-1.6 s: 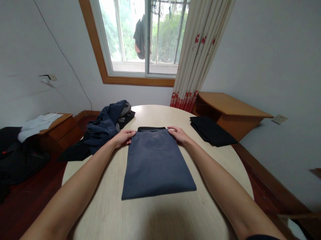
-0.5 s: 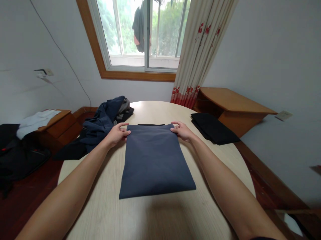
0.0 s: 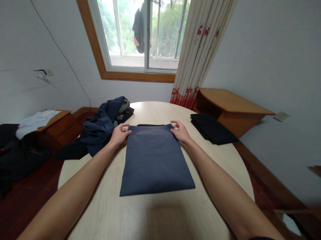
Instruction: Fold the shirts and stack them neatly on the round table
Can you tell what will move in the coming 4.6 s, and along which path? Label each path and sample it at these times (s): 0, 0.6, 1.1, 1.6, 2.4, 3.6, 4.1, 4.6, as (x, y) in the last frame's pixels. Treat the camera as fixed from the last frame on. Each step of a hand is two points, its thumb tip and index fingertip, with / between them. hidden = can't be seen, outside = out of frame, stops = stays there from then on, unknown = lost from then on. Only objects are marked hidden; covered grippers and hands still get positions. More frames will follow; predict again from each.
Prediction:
slate blue shirt: (155, 158) (155, 159) (155, 159) (156, 143) (154, 144) (155, 144) (154, 145) (154, 141)
left hand: (133, 131)/(130, 125) (146, 143)/(144, 134) (158, 162)/(160, 151) (158, 145)/(159, 138) (153, 164)/(153, 150) (134, 152)/(136, 151) (136, 147)/(135, 136) (135, 144)/(133, 135)
right hand: (171, 130)/(170, 122) (158, 141)/(160, 131) (159, 152)/(157, 141) (161, 137)/(160, 129) (164, 150)/(165, 140) (181, 148)/(181, 149) (172, 144)/(174, 135) (173, 138)/(177, 131)

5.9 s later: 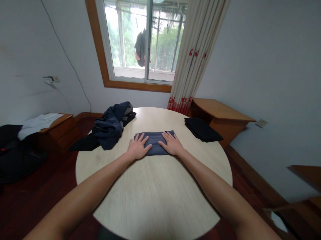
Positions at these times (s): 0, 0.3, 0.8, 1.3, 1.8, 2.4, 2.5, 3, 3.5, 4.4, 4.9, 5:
slate blue shirt: (155, 143) (156, 143) (157, 141) (152, 152) (157, 171) (166, 148) (171, 131) (202, 121) (203, 123) (204, 125) stops
left hand: (152, 145)/(148, 137) (147, 142)/(142, 134) (144, 148)/(142, 135) (144, 138)/(138, 133) (154, 154)/(155, 141) (150, 145)/(150, 136) (144, 141)/(143, 133) (146, 143)/(146, 139) (147, 145)/(147, 144) (132, 128)/(134, 130) (117, 130)/(117, 129) (117, 127)/(118, 126)
right hand: (159, 141)/(162, 133) (168, 137)/(171, 133) (171, 140)/(170, 142) (153, 170)/(156, 170) (164, 141)/(164, 134) (172, 128)/(171, 127) (178, 113)/(178, 112) (208, 124)/(211, 123) unknown

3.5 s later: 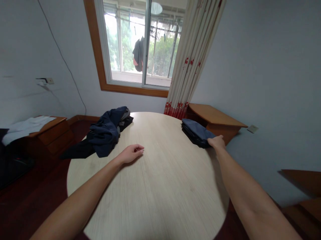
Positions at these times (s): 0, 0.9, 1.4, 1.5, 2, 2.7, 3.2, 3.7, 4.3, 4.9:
navy button-up shirt: (106, 131) (106, 131) (106, 127) (106, 125) (123, 136) (125, 136) (141, 137) (151, 163) (161, 181) (160, 184)
gray shirt: (125, 115) (125, 115) (125, 115) (125, 115) (125, 115) (125, 115) (125, 115) (125, 115) (138, 124) (134, 113)
left hand: (144, 152)/(144, 150) (130, 135)/(131, 136) (114, 136)/(113, 135) (114, 133)/(114, 132) (163, 165)/(164, 163) (132, 145)/(137, 139) (126, 143)/(130, 138) (142, 146)/(144, 143) (138, 139)/(140, 130) (126, 111)/(128, 104)

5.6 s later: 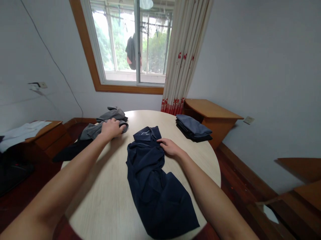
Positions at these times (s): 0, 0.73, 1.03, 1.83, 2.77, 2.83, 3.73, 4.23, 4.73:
navy button-up shirt: (154, 180) (155, 185) (153, 186) (140, 162) (142, 171) (142, 170) (142, 140) (143, 139) (140, 184)
left hand: (124, 126)/(120, 126) (148, 152)/(149, 144) (148, 148)/(146, 143) (90, 128)/(89, 123) (130, 189)/(138, 178) (131, 187)/(136, 179) (126, 149)/(132, 138) (123, 138)/(128, 136) (130, 138)/(131, 141)
right hand: (160, 144)/(156, 141) (150, 149)/(156, 130) (145, 148)/(148, 131) (181, 129)/(184, 124) (162, 158)/(157, 155) (162, 157)/(158, 155) (163, 148)/(155, 142) (163, 133)/(163, 136) (166, 133)/(165, 133)

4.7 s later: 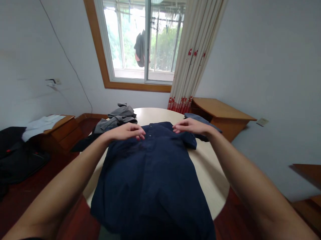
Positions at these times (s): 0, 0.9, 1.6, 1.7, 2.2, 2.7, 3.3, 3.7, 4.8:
navy button-up shirt: (150, 177) (154, 179) (151, 181) (151, 180) (155, 173) (162, 149) (163, 162) (162, 160) (158, 159)
left hand: (142, 134)/(142, 137) (148, 135)/(147, 137) (145, 140)/(141, 140) (143, 139)/(141, 135) (138, 129)/(135, 129) (137, 99)/(134, 92) (132, 122)/(126, 119) (131, 105)/(128, 106) (153, 122)/(149, 118)
right hand: (177, 130)/(174, 131) (173, 136)/(177, 137) (183, 140)/(180, 138) (184, 141)/(179, 139) (191, 129)/(187, 125) (184, 99)/(185, 93) (192, 126)/(198, 126) (200, 112)/(202, 112) (166, 120)/(171, 118)

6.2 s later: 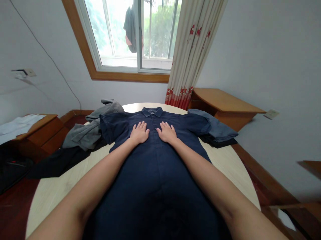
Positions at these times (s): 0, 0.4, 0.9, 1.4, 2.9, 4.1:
navy button-up shirt: (156, 167) (156, 167) (156, 167) (156, 167) (156, 167) (154, 174)
left hand: (149, 129)/(146, 123) (155, 143)/(152, 135) (130, 157)/(124, 147) (150, 152)/(145, 141) (147, 140)/(143, 132) (110, 117)/(102, 120)
right hand: (158, 127)/(161, 123) (158, 140)/(160, 133) (185, 149)/(187, 141) (155, 150)/(156, 140) (165, 141)/(168, 134) (175, 133)/(178, 128)

